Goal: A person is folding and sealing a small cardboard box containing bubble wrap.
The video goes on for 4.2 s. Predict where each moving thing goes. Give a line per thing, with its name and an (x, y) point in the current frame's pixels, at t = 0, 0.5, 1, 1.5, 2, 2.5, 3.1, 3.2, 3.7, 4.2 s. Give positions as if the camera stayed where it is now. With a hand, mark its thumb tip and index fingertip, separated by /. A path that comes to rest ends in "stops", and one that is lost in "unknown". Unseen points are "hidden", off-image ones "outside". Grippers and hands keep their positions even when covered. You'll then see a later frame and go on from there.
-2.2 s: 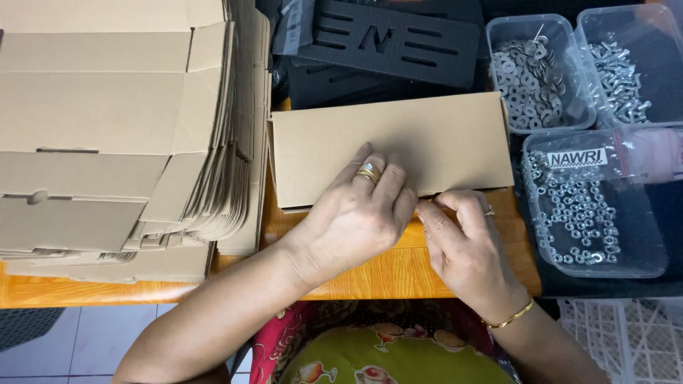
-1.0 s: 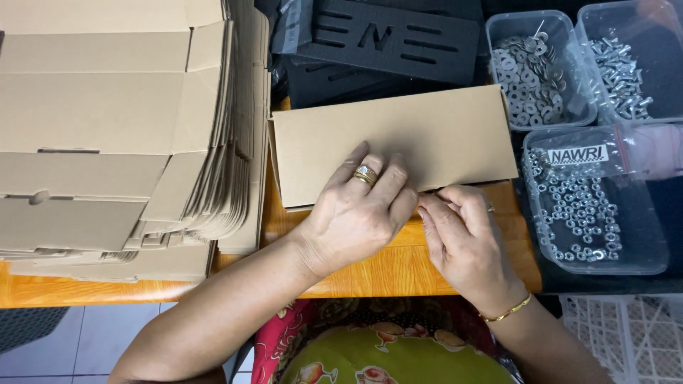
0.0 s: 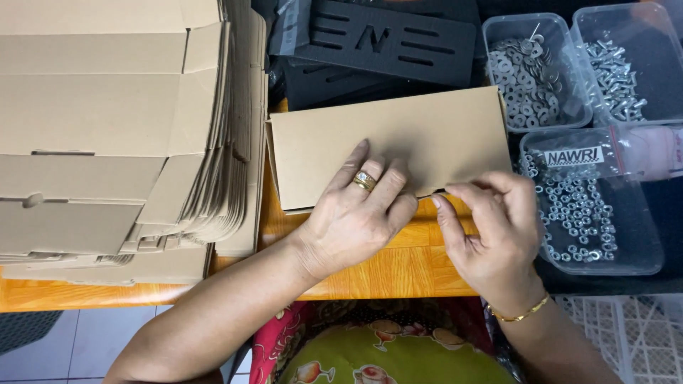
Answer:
left hand: (413, 191)/(404, 194) (380, 193)/(373, 193) (364, 204)/(342, 213) (360, 204)/(352, 208) (354, 218)/(362, 211) (349, 226)/(361, 208) (353, 218)/(367, 206) (352, 218)/(368, 205) (354, 215)/(367, 207) (357, 214)/(369, 203)
right hand: (441, 197)/(450, 188) (417, 192)/(410, 185) (422, 188)/(417, 181) (418, 187)/(414, 182) (389, 209)/(416, 181) (391, 197)/(421, 180) stops

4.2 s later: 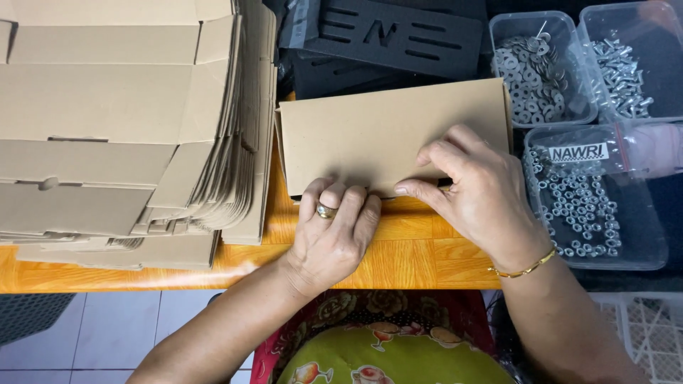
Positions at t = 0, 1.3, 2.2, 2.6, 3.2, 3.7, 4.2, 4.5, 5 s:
left hand: (363, 203)/(375, 192) (368, 193)/(379, 186) (381, 194)/(379, 199) (384, 194)/(379, 197) (386, 187)/(382, 191) (383, 187)/(372, 198) (381, 190)/(376, 168) (387, 197)/(384, 163) (384, 193)/(352, 186)
right hand: (395, 187)/(425, 169) (424, 187)/(419, 192) (416, 196)/(415, 198) (412, 199)/(414, 198) (414, 194)/(417, 199) (418, 193)/(422, 194) (432, 192)/(439, 190) (437, 188)/(444, 188) (433, 190)/(450, 180)

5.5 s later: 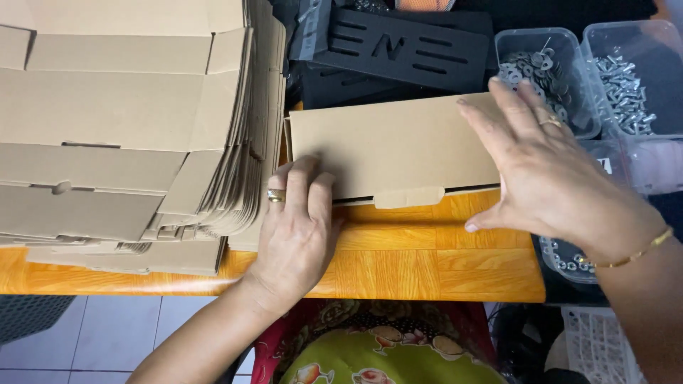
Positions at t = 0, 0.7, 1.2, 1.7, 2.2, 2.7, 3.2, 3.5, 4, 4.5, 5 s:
small folded brown cardboard box: (404, 149) (395, 157) (400, 175) (409, 207) (413, 200) (412, 204) (411, 200) (412, 198) (414, 194) stops
left hand: (320, 204)/(328, 176) (318, 207)/(286, 169) (312, 185)/(305, 159) (327, 211)/(316, 203) (334, 222)/(334, 203) (343, 207)/(339, 231) (357, 218)/(362, 218) (369, 229)/(379, 225) (380, 229)/(386, 227) (380, 231)/(397, 226) (389, 238)/(397, 233)
right hand: (473, 232)/(466, 102) (441, 220)/(415, 105) (438, 260)/(450, 143) (440, 277)/(451, 178) (420, 273)/(430, 178) (408, 254)/(408, 176) (421, 241)/(409, 166) (424, 234)/(412, 161) (421, 240)/(410, 165) (423, 235)/(411, 161) (423, 238)/(414, 159)

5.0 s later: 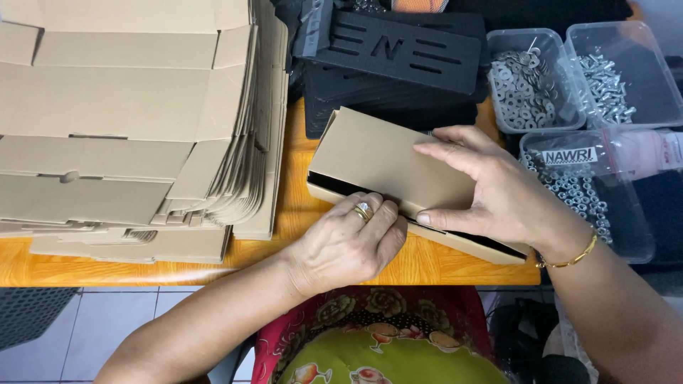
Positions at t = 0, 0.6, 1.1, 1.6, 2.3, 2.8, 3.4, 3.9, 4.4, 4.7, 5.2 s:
left hand: (394, 220)/(401, 217) (399, 226)/(401, 222) (401, 228)/(407, 216) (397, 225)/(409, 216) (390, 237)/(407, 217) (383, 231)/(405, 214) (375, 234)/(404, 217) (375, 233)/(404, 215) stops
right hand: (425, 224)/(415, 148) (428, 224)/(420, 149) (428, 224)/(422, 149) (468, 233)/(447, 202) (458, 215)/(463, 216) (458, 224)/(461, 224) (439, 229)/(456, 223) (438, 227)/(468, 226) stops

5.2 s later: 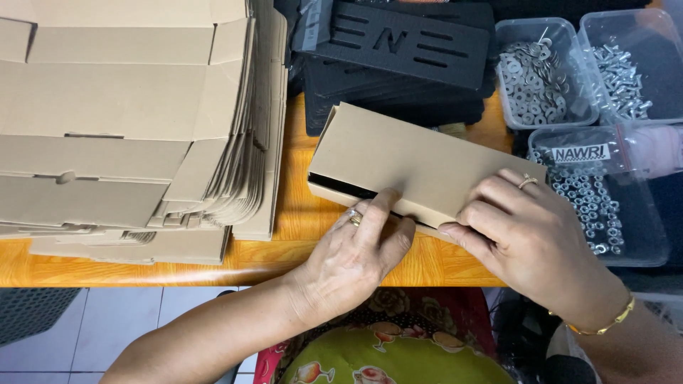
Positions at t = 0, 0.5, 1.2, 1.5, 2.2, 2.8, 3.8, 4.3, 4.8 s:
left hand: (379, 229)/(407, 216) (376, 200)/(373, 203) (396, 185)/(391, 199) (421, 239)/(427, 219) (412, 241)/(429, 216) (412, 232)/(426, 213) (405, 236)/(426, 214) (402, 240)/(426, 218) (402, 226)/(424, 213)
right hand: (440, 226)/(470, 228) (443, 228)/(471, 226) (444, 221)/(473, 225) (443, 218)/(478, 225) (449, 212)/(478, 214) (450, 211)/(477, 215) (448, 213)/(482, 220) (450, 207)/(480, 214) (443, 217)/(481, 219)

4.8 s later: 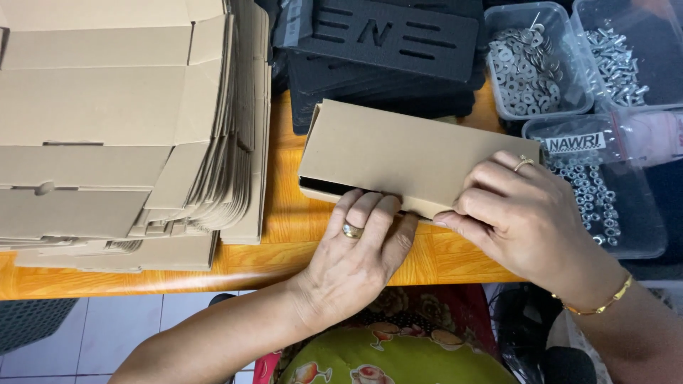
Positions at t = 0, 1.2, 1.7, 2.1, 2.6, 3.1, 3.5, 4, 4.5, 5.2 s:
left hand: (391, 226)/(413, 211) (388, 181)/(384, 183) (366, 191)/(376, 202) (380, 190)/(380, 200) (380, 195)/(383, 209) (383, 200)/(382, 214) (395, 193)/(391, 211) (401, 203)/(397, 216) (380, 199)/(417, 171) (335, 165)/(302, 129)
right hand: (433, 215)/(472, 215) (441, 219)/(474, 220) (447, 215)/(460, 214) (443, 216)/(457, 212) (440, 240)/(426, 218) (432, 227)/(444, 223) (440, 223)/(443, 217) (437, 207)/(436, 206) (469, 207)/(475, 202) (485, 198)/(535, 148)

